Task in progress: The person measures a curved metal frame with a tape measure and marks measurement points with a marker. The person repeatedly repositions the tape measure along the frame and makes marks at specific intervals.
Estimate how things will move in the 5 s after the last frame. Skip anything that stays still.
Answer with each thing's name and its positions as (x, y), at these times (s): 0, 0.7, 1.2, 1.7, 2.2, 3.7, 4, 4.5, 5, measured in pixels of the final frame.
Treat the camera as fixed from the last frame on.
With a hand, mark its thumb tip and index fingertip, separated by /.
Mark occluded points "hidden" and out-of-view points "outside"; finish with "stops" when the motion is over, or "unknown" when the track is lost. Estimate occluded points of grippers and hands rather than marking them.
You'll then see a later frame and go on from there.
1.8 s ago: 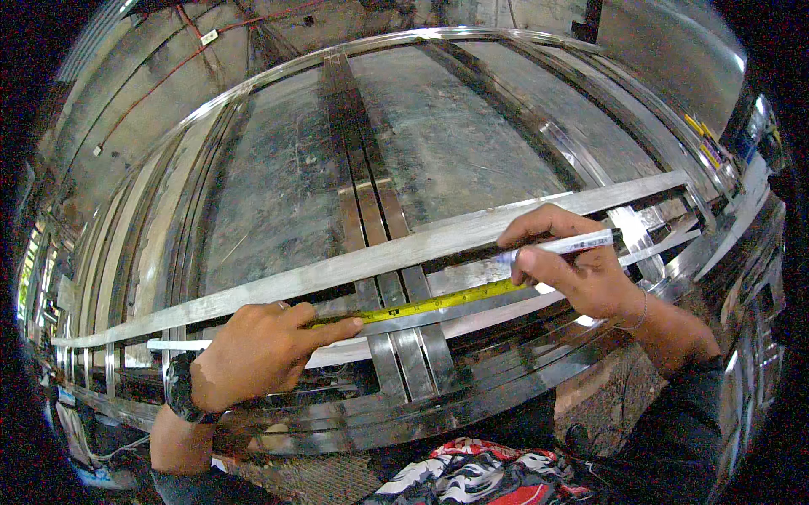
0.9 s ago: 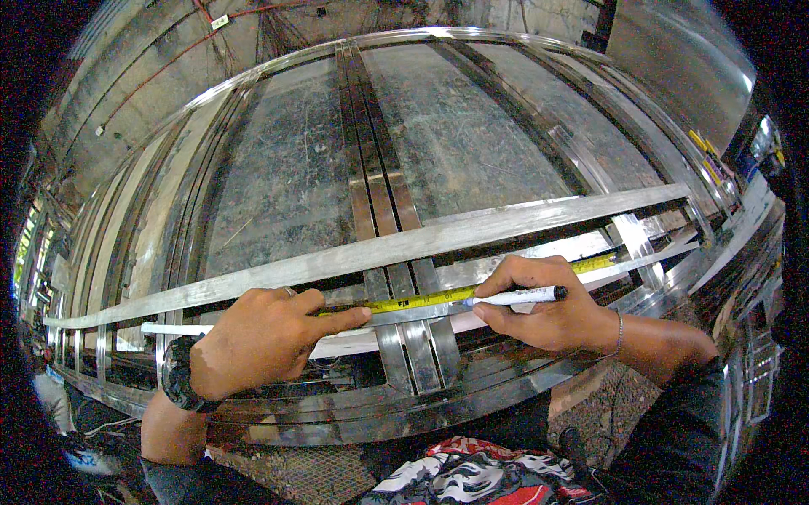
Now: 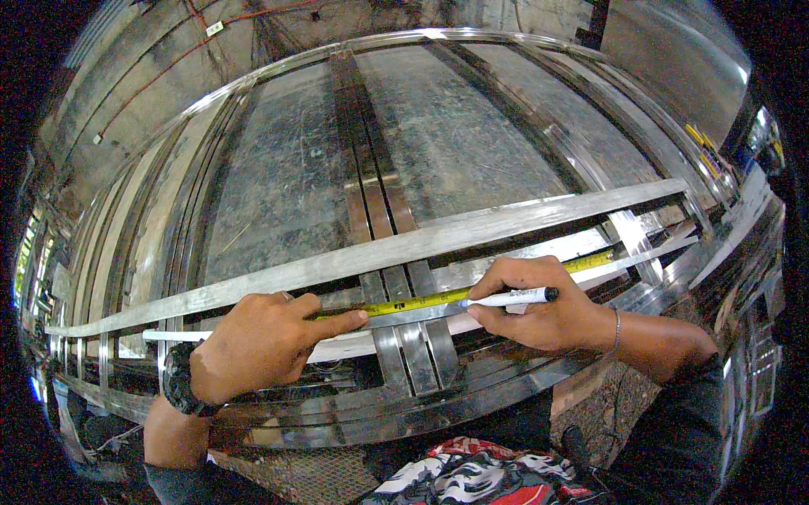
yellow tape measure: (421, 302) (436, 294) (441, 286) (442, 288) (423, 285) (427, 263) (436, 247) (431, 234) (429, 230)
white marker with black end: (511, 298) (582, 237) (578, 211) (599, 200) (548, 250) (542, 361) (617, 306) (662, 274) (647, 270)
thin flat metal strip: (423, 313) (423, 313) (423, 313) (423, 313) (423, 313) (493, 291) (546, 282) (594, 273) (582, 260)
left hand: (310, 342)/(362, 317) (306, 337)/(357, 316) (305, 333)/(357, 311) (300, 336)/(351, 312) (295, 336)/(351, 308) (281, 336)/(320, 307) (285, 328)/(317, 301) (288, 323)/(309, 301) (289, 330)/(295, 312)
right hand: (474, 314)/(479, 302) (537, 218)/(535, 194) (546, 196)/(538, 175) (560, 182)/(559, 166) (516, 262)/(512, 242) (525, 351)/(528, 312) (598, 289)/(606, 260) (651, 254)/(657, 230) (636, 257)/(639, 231)

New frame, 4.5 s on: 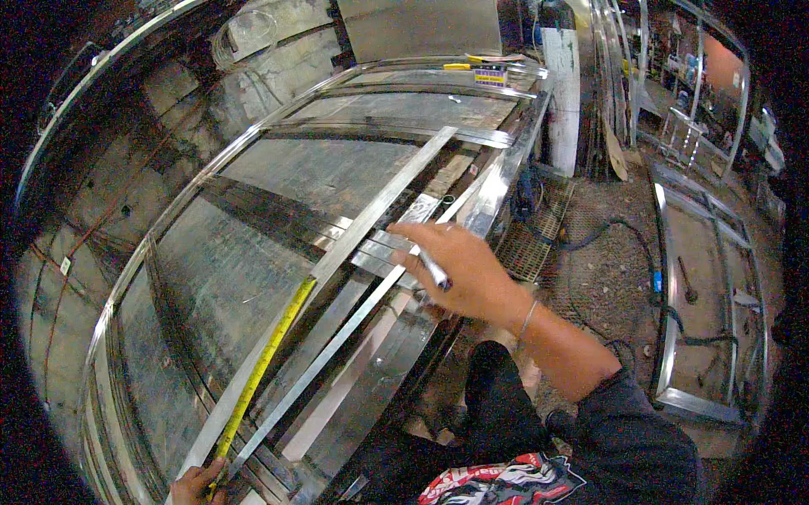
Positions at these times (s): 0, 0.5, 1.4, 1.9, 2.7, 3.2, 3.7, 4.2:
yellow tape measure: (258, 372) (255, 371) (232, 370) (234, 369) (253, 404) (259, 421) (252, 427) (254, 428)
white marker with black end: (430, 265) (428, 265) (419, 282) (426, 278) (459, 215) (294, 357) (292, 368) (297, 370)
thin flat metal strip: (339, 338) (343, 323) (348, 313) (335, 328) (283, 410) (255, 438) stops
left hand: (217, 488)/(217, 468) (220, 492)/(215, 479) (216, 495)/(211, 481) (218, 488)/(213, 470) (225, 488)/(231, 457) (227, 492)/(237, 460) stops
right hand: (397, 264)/(392, 233) (399, 270)/(394, 239) (397, 280)/(395, 254) (403, 277)/(399, 250) (435, 213)/(424, 193) (280, 372)/(254, 357) (284, 384)/(268, 380) (291, 385)/(271, 382)

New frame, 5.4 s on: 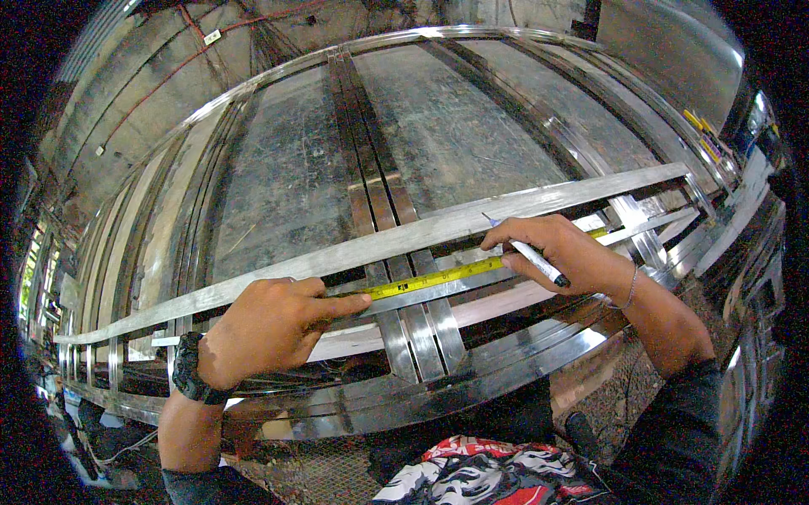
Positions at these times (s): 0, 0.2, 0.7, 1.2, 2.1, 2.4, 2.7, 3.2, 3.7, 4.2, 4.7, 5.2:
yellow tape measure: (432, 279) (433, 278) (432, 279) (431, 280) (430, 281) (429, 280) (429, 281) (417, 282) (406, 285) (391, 289) stops
white marker with black end: (532, 255) (531, 253) (531, 254) (530, 255) (528, 256) (527, 256) (531, 254) (515, 284) (478, 292) (448, 291) (445, 297) (444, 300)

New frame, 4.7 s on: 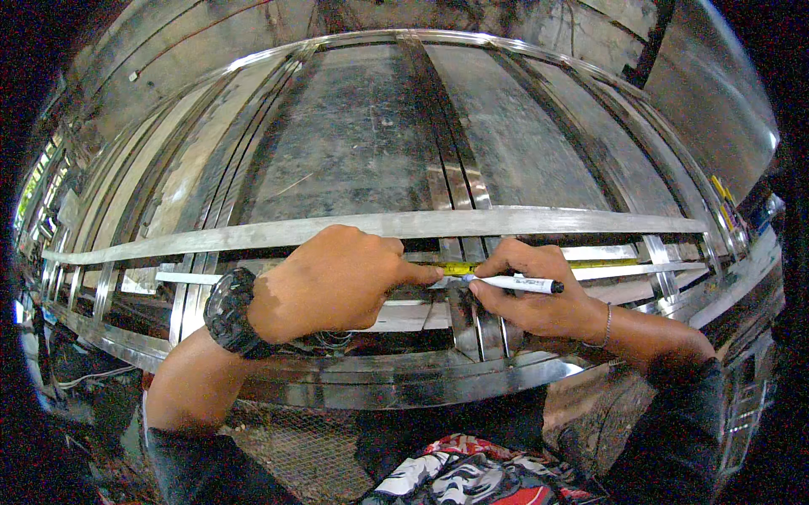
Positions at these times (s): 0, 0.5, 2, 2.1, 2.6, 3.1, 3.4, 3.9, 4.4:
yellow tape measure: (458, 269) (456, 268) (487, 259) (486, 256) (491, 249) (489, 267) (482, 262) (475, 265) (475, 265)
white marker with black end: (514, 283) (512, 286) (590, 275) (579, 301) (558, 293) (580, 285) (546, 266) stops
left hand: (376, 292)/(435, 276) (377, 290)/(435, 276) (368, 286)/(425, 268) (366, 287)/(422, 268) (362, 290)/(410, 262) (375, 305)/(421, 279) (370, 300)/(419, 272) (359, 300)/(407, 274) (357, 301)/(407, 273)
right hand: (476, 290)/(486, 282) (474, 292)/(483, 282) (559, 266)/(562, 249) (556, 295)/(550, 281) (557, 306)/(540, 297) (567, 298)/(557, 282) (523, 265)/(519, 244) (517, 263)/(514, 244) (516, 266)/(514, 245)

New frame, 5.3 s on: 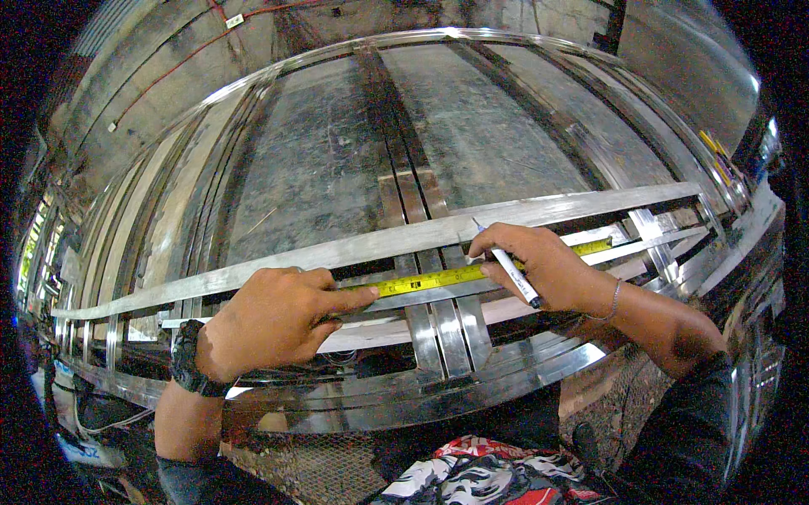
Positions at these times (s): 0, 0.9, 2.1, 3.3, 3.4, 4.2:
yellow tape measure: (437, 279) (433, 282) (434, 283) (421, 292) (421, 292) (423, 286)
white marker with black end: (511, 269) (503, 276) (499, 279) (486, 285) stops
left hand: (332, 330)/(370, 296) (329, 331)/(368, 301) (329, 329)/(370, 303) (315, 347)/(358, 312) (314, 347)/(357, 311) (314, 344)/(359, 305)

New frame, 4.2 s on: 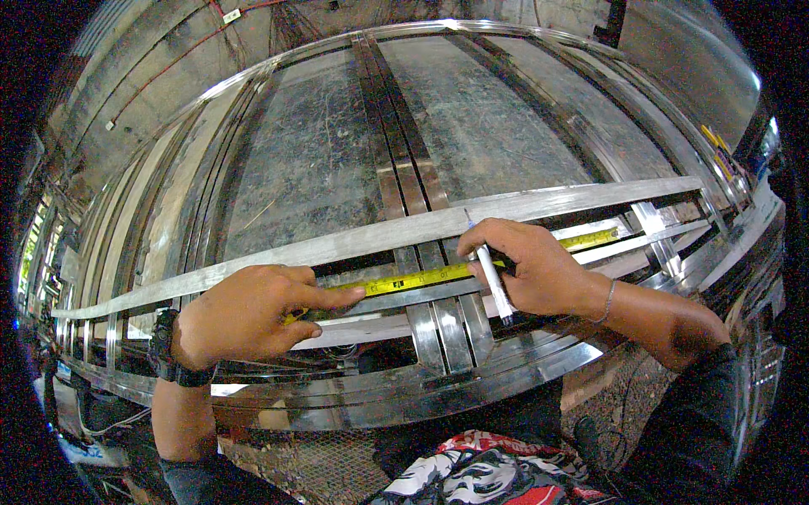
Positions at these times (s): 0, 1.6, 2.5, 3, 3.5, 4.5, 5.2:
white marker with black end: (492, 275) (486, 281) (488, 279) (485, 280) (485, 280) (496, 236) (489, 276)
left hand: (312, 337)/(358, 297) (314, 337)/(357, 303) (312, 338)/(362, 300) (309, 334)/(367, 301) (305, 333)/(372, 303) stops
right hand: (481, 273)/(464, 250) (485, 285)/(462, 256) (482, 285)/(467, 256) (486, 283)/(461, 259) (475, 283)/(463, 257) (450, 264)/(441, 256) (445, 294)/(460, 282)

